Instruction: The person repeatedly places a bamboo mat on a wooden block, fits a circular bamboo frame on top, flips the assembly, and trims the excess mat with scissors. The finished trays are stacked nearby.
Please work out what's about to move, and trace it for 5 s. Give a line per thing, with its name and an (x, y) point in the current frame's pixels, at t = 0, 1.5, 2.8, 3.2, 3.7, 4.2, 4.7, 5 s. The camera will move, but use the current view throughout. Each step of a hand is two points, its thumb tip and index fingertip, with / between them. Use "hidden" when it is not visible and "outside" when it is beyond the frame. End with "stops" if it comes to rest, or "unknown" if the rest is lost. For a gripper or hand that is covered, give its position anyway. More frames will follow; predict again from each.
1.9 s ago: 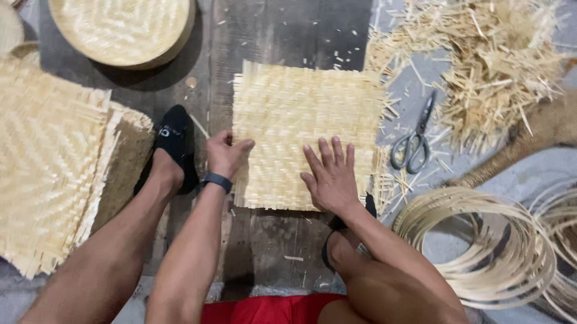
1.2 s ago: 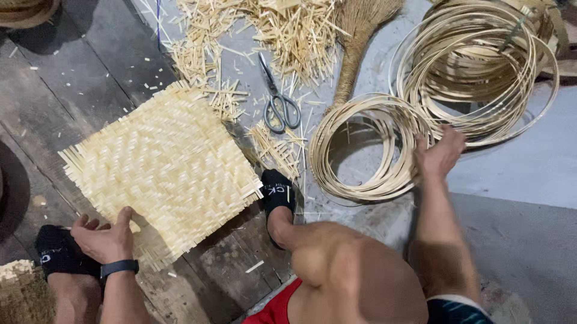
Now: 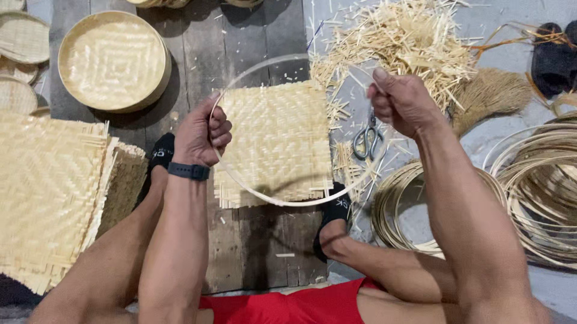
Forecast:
circular bamboo frame: (300, 131) (272, 144) (278, 142) (274, 142) (278, 144) (279, 153) stops
left hand: (212, 93)/(212, 113) (222, 153)/(218, 147) (269, 99)/(267, 92) (267, 92)/(269, 91) (270, 97)/(268, 105) (254, 99)/(248, 113) (238, 103)/(235, 119) (240, 108)/(237, 129)
right hand: (382, 68)/(375, 94) (321, 135)/(323, 131) (262, 201)/(261, 162) (268, 146)/(270, 122) (293, 93)/(297, 94) (309, 112)/(310, 128) (279, 148)/(288, 128) (257, 202)/(250, 181)

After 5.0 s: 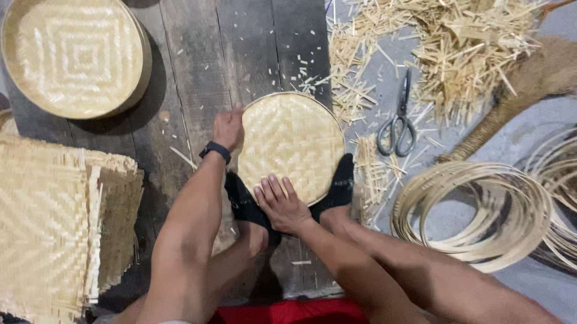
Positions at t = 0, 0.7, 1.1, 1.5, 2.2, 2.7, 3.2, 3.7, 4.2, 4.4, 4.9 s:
woven bamboo mat: (288, 148) (282, 145) (288, 144) (294, 159) (292, 167) (291, 163) (291, 153) (291, 155) (288, 162) (288, 163) (284, 165)
circular bamboo frame: (288, 150) (282, 147) (288, 144) (294, 157) (293, 165) (291, 163) (291, 152) (291, 154) (289, 160) (288, 161) (284, 165)
round wooden block: hidden hidden (289, 126) (295, 155) (293, 163) (292, 161) (291, 152) (291, 154) (289, 159) (288, 160) (284, 164)
metal scissors: (400, 117) (400, 117) (400, 117) (400, 117) (400, 117) (398, 120) (355, 142) (342, 129) (347, 136) (341, 134) (336, 133)
left hand: (241, 100)/(239, 123) (214, 131)/(226, 143) (191, 130)/(207, 125) (248, 150)/(233, 143) (274, 175)/(268, 147) (323, 150)/(277, 132) (326, 162)/(302, 128) (321, 172)/(303, 134) (309, 192)/(311, 150) (302, 200)/(312, 158) (322, 171)/(285, 144)
right hand: (266, 208)/(257, 188) (352, 139)/(357, 141) (385, 121)/(355, 120) (346, 144)/(356, 130) (299, 155)/(291, 128) (383, 143)/(408, 129) (352, 155)/(374, 144) (357, 141)/(377, 131) (364, 143)/(366, 137) (358, 148)/(372, 140) (357, 154)/(366, 133)

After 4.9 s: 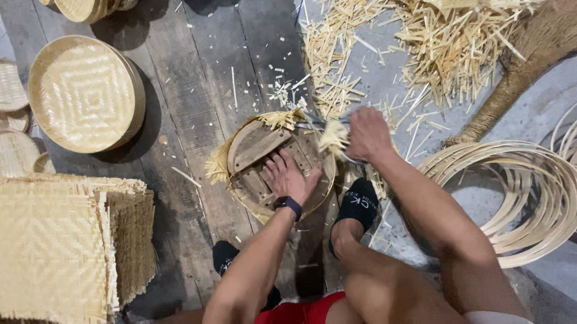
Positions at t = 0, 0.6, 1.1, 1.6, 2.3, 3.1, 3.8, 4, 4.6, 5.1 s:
metal scissors: (330, 129) (345, 135) (347, 135) (342, 135) (335, 131) (330, 132) (341, 137) (337, 142) (346, 141) (345, 140)
left hand: (320, 169)/(279, 148) (313, 194)/(291, 156) (297, 213)/(297, 168) (311, 171)/(270, 148) (312, 188)/(290, 148) (302, 204)/(302, 161) (323, 185)/(288, 157) (322, 187)/(286, 158) (303, 215)/(298, 174) (294, 225)/(295, 183)
right hand: (356, 147)/(362, 124) (361, 133)/(368, 136) (356, 146)/(370, 130) (362, 146)/(370, 138) (349, 138)/(361, 139) (357, 150)/(365, 142) (362, 146)/(371, 141) (357, 139)/(362, 136) (365, 147)/(371, 133) (368, 146)/(374, 135)

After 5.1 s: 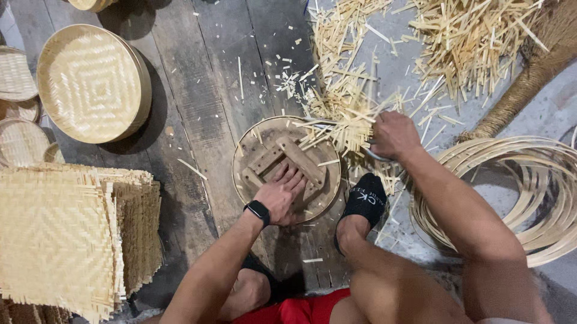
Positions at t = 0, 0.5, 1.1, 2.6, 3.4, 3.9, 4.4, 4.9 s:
woven bamboo mat: (287, 169) (283, 170) (292, 170) (288, 149) (253, 136) (216, 134) (253, 146) (264, 119)
circular bamboo frame: (287, 169) (283, 170) (292, 170) (288, 149) (255, 136) (216, 134) (253, 146) (264, 119)
round wooden block: (287, 169) (284, 170) (291, 175) (291, 150) (303, 139) (311, 149) (264, 134) (264, 134)
metal scissors: (354, 133) (381, 125) (403, 94) stops
left hand: (300, 220)/(302, 176) (290, 224)/(298, 182) (310, 130)/(306, 128) (273, 195)/(271, 196) (247, 168)/(238, 151) (143, 122)/(159, 136) (283, 146)/(270, 121) (285, 187)/(293, 167)
right hand: (378, 140)/(384, 129) (375, 120)/(387, 118) (329, 172)/(335, 172) (343, 164)/(349, 162) (353, 123)/(324, 127) (347, 146)/(321, 150) (332, 186)/(336, 192) (361, 172)/(361, 166)

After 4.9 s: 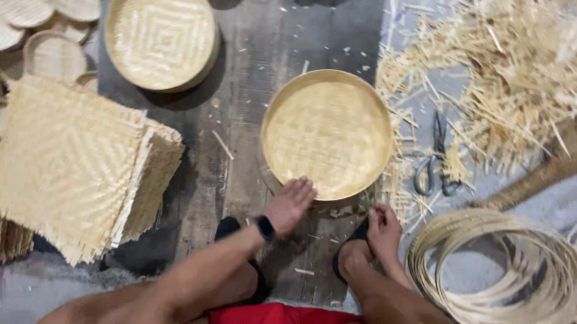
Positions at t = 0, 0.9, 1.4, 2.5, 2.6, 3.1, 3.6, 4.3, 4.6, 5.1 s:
woven bamboo mat: (326, 135) (149, 21) (151, 50) stops
circular bamboo frame: (326, 135) (149, 21) (151, 50) stops
woven bamboo mat: (68, 167) (68, 167) (63, 155) (122, 83) (267, 94) (315, 149) (344, 152) (298, 154) (311, 158) (311, 158)
left hand: (301, 200)/(316, 184) (194, 88)/(195, 74) (147, 176)/(112, 155) (168, 162)/(168, 144) (265, 188)/(273, 171) (264, 153)/(257, 149) (309, 204)/(313, 197) (252, 162)/(232, 151) (301, 177)/(302, 175) (370, 281)/(389, 272)
right hand: (374, 210)/(375, 205) (374, 208)/(375, 206) (369, 202)/(370, 200) (380, 184)/(375, 180) (400, 177)/(375, 170) (364, 174)/(374, 165) (319, 187)/(323, 160) (402, 203)/(423, 187) (429, 283)/(454, 276) (482, 289)/(495, 283)

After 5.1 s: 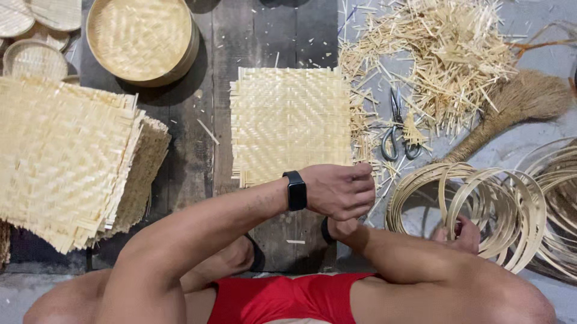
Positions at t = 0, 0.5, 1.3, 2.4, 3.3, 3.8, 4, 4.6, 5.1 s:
circular bamboo frame: (478, 209) (480, 209) (486, 220) (313, 119) (290, 130) (291, 132) (290, 132) (295, 132) (294, 136)
bunch of bamboo hoops: (498, 222) (509, 223) (511, 238) (492, 212) stops
left hand: (352, 211)/(365, 199) (335, 200)/(345, 190) (322, 185)/(333, 178) (223, 104)/(227, 121) (239, 132)/(237, 127) (242, 133)/(239, 128) (242, 134)/(239, 131) (288, 80)/(288, 79) (290, 83)/(288, 91)
right hand: (447, 228)/(456, 221) (460, 216)/(469, 215) (468, 249)/(473, 245) (396, 77)/(387, 98) (342, 129)/(344, 125) (341, 131)/(344, 128) (340, 131)/(343, 129) (273, 192)/(268, 162) (307, 91)/(306, 88)

